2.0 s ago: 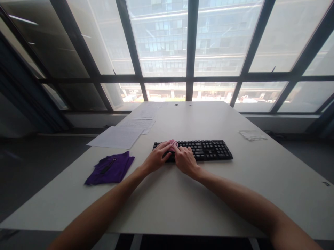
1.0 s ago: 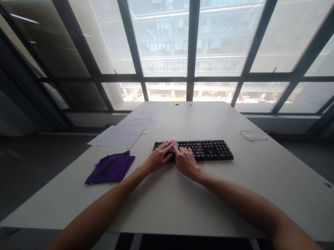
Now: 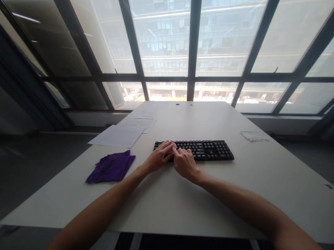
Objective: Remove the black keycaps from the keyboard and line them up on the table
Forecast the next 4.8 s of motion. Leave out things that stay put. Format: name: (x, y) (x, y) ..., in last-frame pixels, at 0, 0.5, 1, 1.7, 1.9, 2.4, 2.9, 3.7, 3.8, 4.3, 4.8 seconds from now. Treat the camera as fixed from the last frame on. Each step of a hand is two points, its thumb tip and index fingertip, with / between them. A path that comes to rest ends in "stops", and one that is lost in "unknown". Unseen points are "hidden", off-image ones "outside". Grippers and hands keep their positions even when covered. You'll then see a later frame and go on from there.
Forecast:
right hand: (175, 156)/(173, 146) (176, 152)/(173, 147) (176, 149)/(176, 147) (178, 148)/(179, 148) (177, 148)/(179, 149) (178, 148)/(180, 151) (179, 147)/(181, 152) (177, 148)/(178, 150) (177, 148)/(179, 151) stops

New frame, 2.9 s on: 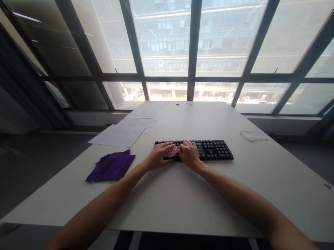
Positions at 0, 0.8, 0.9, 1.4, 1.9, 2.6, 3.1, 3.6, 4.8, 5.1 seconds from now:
left hand: (172, 160)/(175, 146) (171, 152)/(173, 144) stops
right hand: (178, 147)/(180, 151) (177, 148)/(178, 150) (177, 148)/(178, 151) (177, 148)/(179, 151) (179, 147)/(181, 150) (177, 148)/(180, 151) (179, 147)/(181, 151) (181, 146)/(183, 148) stops

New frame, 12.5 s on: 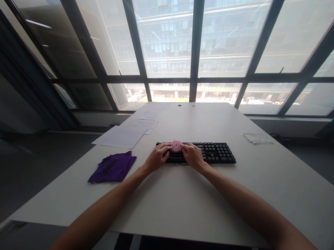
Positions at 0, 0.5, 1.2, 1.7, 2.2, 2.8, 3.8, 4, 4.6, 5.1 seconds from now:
pink spiral-patterned keycap puller: (176, 146) (176, 147) (178, 148) (180, 146) (181, 143) (184, 142) (186, 143) (186, 144) (186, 144) (186, 147)
left hand: (169, 152)/(175, 147) (169, 153)/(176, 147) (172, 156)/(181, 150) (176, 156)/(183, 147) (180, 152)/(185, 144) (184, 151)/(187, 143) (186, 155)/(188, 144) (186, 156)/(189, 144) (187, 162)/(189, 145) (186, 162)/(189, 147)
right hand: (182, 148)/(180, 146) (181, 148)/(179, 148) (186, 151)/(181, 149) (190, 150)/(184, 148) (190, 148)/(184, 146) (192, 147)/(187, 146) (194, 149)/(189, 147) (194, 149)/(189, 149) (194, 150)/(190, 150) (192, 151)/(191, 153)

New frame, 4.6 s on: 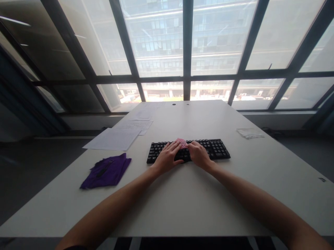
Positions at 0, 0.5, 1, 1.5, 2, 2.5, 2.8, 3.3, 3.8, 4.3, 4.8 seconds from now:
left hand: (183, 160)/(184, 144) (182, 160)/(185, 146) (178, 155)/(187, 148) stops

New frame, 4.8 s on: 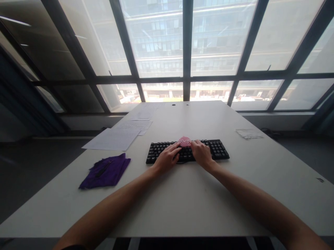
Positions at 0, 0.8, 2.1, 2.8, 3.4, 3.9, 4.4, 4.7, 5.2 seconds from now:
left hand: (178, 155)/(183, 149) (179, 155)/(184, 145) (180, 155)/(184, 145) (179, 155)/(184, 145) (181, 157)/(185, 149) (180, 156)/(186, 148) (179, 156)/(186, 149) (177, 153)/(182, 141) (180, 157)/(179, 138)

